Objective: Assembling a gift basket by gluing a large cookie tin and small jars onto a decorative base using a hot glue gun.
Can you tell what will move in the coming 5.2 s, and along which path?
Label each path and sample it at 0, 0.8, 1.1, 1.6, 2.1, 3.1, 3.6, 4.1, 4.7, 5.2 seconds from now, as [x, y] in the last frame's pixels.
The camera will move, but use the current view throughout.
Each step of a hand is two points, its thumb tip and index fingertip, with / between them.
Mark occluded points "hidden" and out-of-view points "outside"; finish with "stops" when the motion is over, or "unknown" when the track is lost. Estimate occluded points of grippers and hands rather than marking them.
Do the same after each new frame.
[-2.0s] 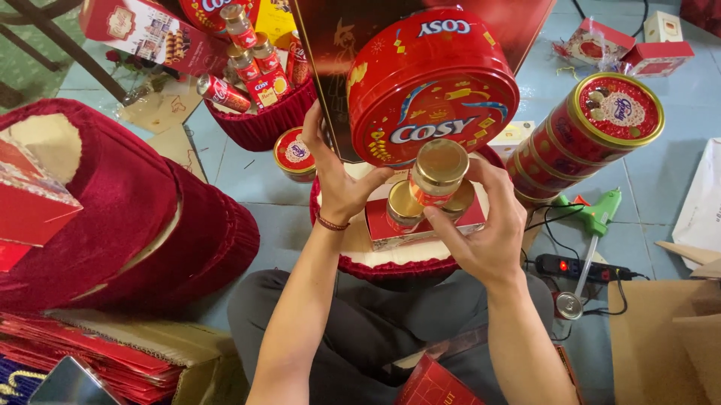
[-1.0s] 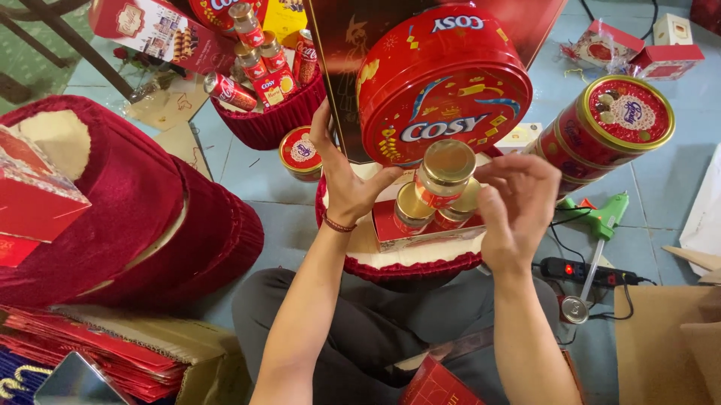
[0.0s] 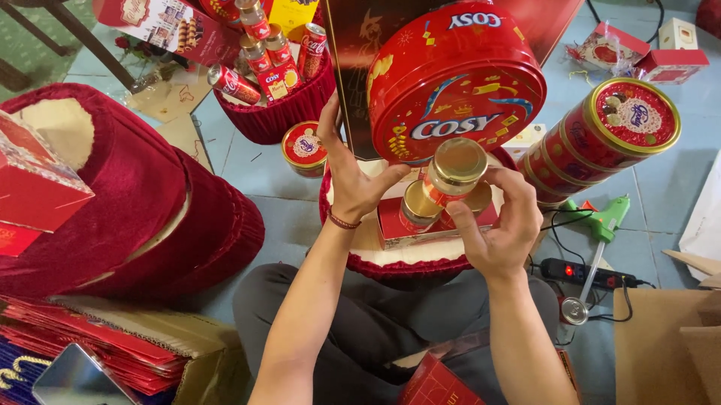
small glass jar with gold lid: [455, 171] [455, 170] [455, 169] [456, 170] [453, 169] [463, 170] [524, 162] [508, 172] stops
left hand: [414, 168]/[336, 97] [414, 167]/[335, 95] [414, 167]/[335, 96] [415, 166]/[337, 96] [407, 161]/[340, 97] [417, 168]/[335, 101] [418, 164]/[342, 97] [429, 169]/[341, 98] [418, 165]/[335, 97] [413, 162]/[332, 97]
right hand: [447, 205]/[485, 171] [433, 202]/[485, 159] [431, 203]/[482, 159] [447, 203]/[491, 157] [568, 185]/[596, 165] [432, 189]/[487, 160] [508, 181]/[531, 158] [531, 185]/[557, 154] [476, 205]/[473, 197] [529, 220]/[536, 210]

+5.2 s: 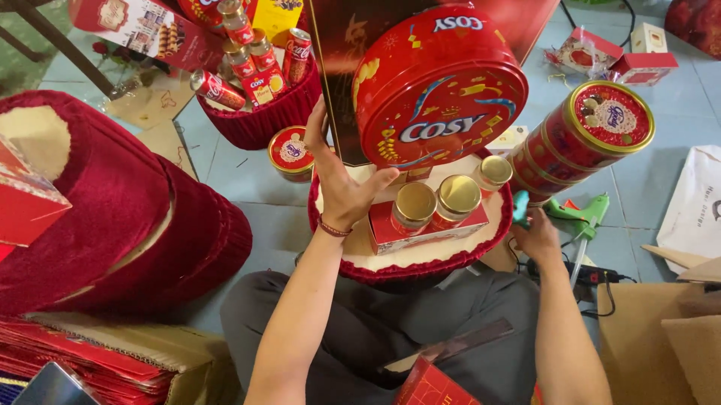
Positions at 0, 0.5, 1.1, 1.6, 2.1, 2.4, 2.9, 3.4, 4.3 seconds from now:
teal hot glue gun: [522, 209] [630, 222] [484, 220] [480, 216] [479, 217] [477, 221] [473, 222] [481, 220] [479, 220]
right hand: [518, 225]/[525, 215] [633, 241]/[596, 207] [470, 239]/[486, 211] [466, 232]/[487, 209] [466, 236]/[488, 217] [465, 236]/[487, 224] [465, 239]/[491, 230] [472, 237]/[499, 235] [469, 237]/[497, 234]

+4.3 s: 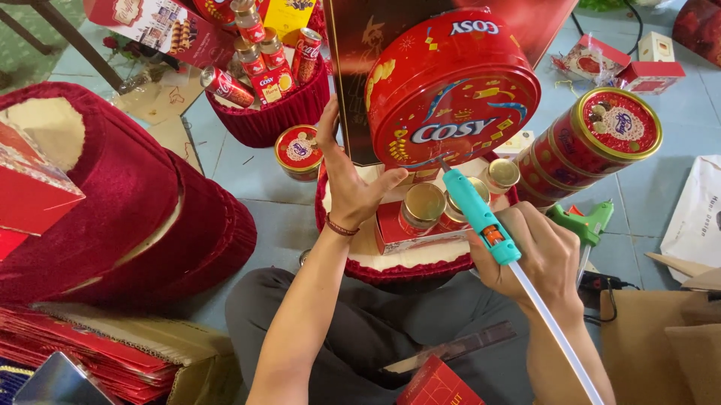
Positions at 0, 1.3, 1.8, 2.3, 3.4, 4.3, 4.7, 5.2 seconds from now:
small glass jar with gold lid: [500, 178] [500, 178] [500, 178] [509, 173] [462, 186] [460, 175] stops
teal hot glue gun: [481, 216] [512, 207] hidden hidden hidden hidden hidden hidden
right hand: [471, 233]/[498, 231] [500, 215]/[502, 196] [519, 182]/[522, 175] [493, 192]/[519, 164] [440, 211]/[489, 175] [436, 205]/[484, 168] stops

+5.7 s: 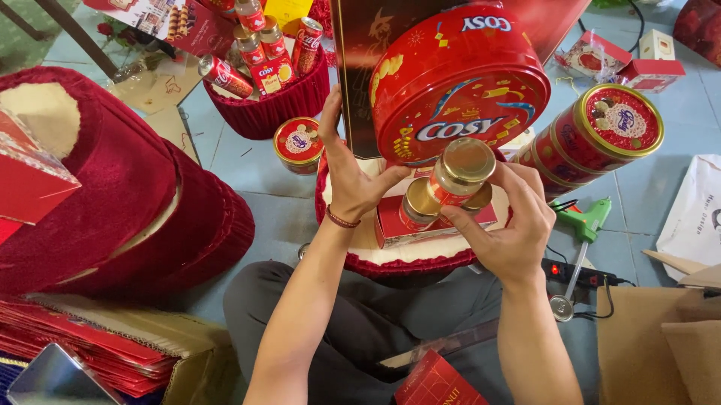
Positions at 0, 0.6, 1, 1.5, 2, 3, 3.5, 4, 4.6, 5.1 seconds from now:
small glass jar with gold lid: [461, 172] [463, 171] [458, 172] [455, 172] [456, 172] [454, 173] [454, 174] [455, 172] [464, 170] [483, 164]
red velvet gift basket with Cosy tin and boxes: [433, 151] [434, 149] [435, 152] [434, 151] [435, 151] [434, 151] [434, 151] [435, 149] [433, 146] [408, 145]
left hand: [412, 167]/[340, 96] [413, 169]/[340, 96] [418, 171]/[338, 93] [422, 170]/[331, 94] [425, 170]/[331, 93] [427, 172]/[336, 96] [430, 171]/[337, 95] [431, 172]/[336, 95] [386, 170]/[311, 88] [303, 127]/[323, 141]
right hand: [442, 207]/[487, 162] [443, 204]/[486, 163] [437, 204]/[482, 160] [436, 205]/[482, 164] [437, 203]/[483, 169] [436, 206]/[479, 172] [434, 207]/[479, 171] [437, 205]/[479, 172] [447, 201]/[482, 166] [473, 196]/[507, 150]

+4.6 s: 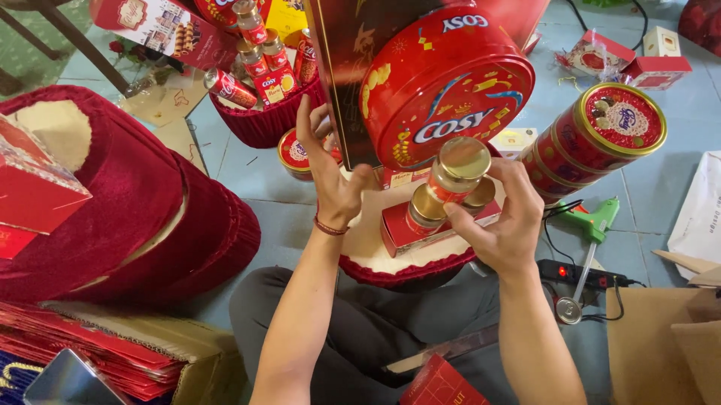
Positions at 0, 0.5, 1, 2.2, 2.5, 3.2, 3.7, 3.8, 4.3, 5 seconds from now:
small glass jar with gold lid: [457, 171] [477, 164] [486, 156] [487, 157] [489, 159] [479, 173] [442, 178] [436, 179] [430, 178] [440, 181]
red velvet gift basket with Cosy tin and boxes: [426, 149] [402, 149] [403, 151] [408, 149] [412, 149] [437, 162] [436, 158] [431, 157] stops
left hand: [380, 174]/[305, 97] [299, 135]/[320, 148] [314, 147]/[320, 154] [291, 125]/[307, 126] [283, 119]/[303, 117] [397, 232]/[386, 223] [440, 227]/[409, 183] [434, 223]/[405, 179] [435, 221]/[409, 175] [444, 219]/[418, 178]
right hand: [442, 202]/[475, 166] [468, 197]/[499, 150] [483, 187]/[503, 157] [474, 186]/[504, 159] [477, 188]/[508, 151] [461, 207]/[510, 164] [474, 222]/[499, 176] [458, 225]/[480, 183] [432, 234]/[457, 190] [485, 212]/[504, 153]

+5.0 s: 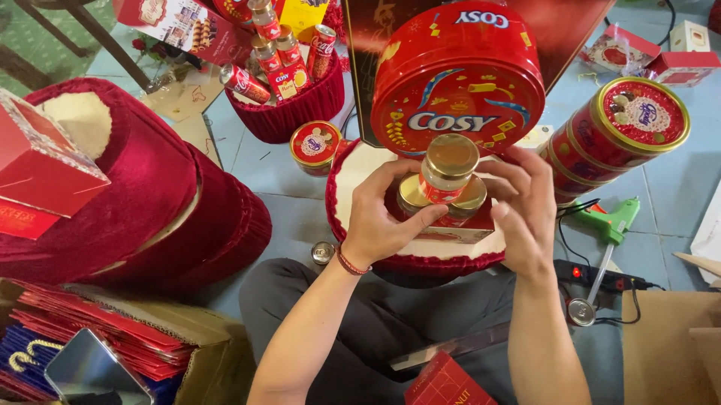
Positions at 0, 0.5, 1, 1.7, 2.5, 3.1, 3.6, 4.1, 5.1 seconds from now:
red velvet gift basket with Cosy tin and boxes: [436, 144] [437, 145] [438, 145] [437, 144] [439, 143] [440, 143] [438, 143] [440, 144] [458, 145]
left hand: [450, 206]/[426, 165] [456, 209]/[426, 167] [457, 209]/[428, 167] [447, 210]/[425, 171] [404, 185]/[386, 169] [461, 201]/[370, 97] [459, 196]/[378, 100] [455, 190]/[378, 103] [458, 183]/[384, 99]
right hand: [492, 199]/[512, 142] [491, 160]/[517, 111] [481, 154]/[566, 98] [488, 143]/[554, 86] [495, 142]/[555, 86] [496, 145]/[556, 87] [495, 146]/[552, 88] [497, 146]/[554, 89] [506, 225]/[517, 217]

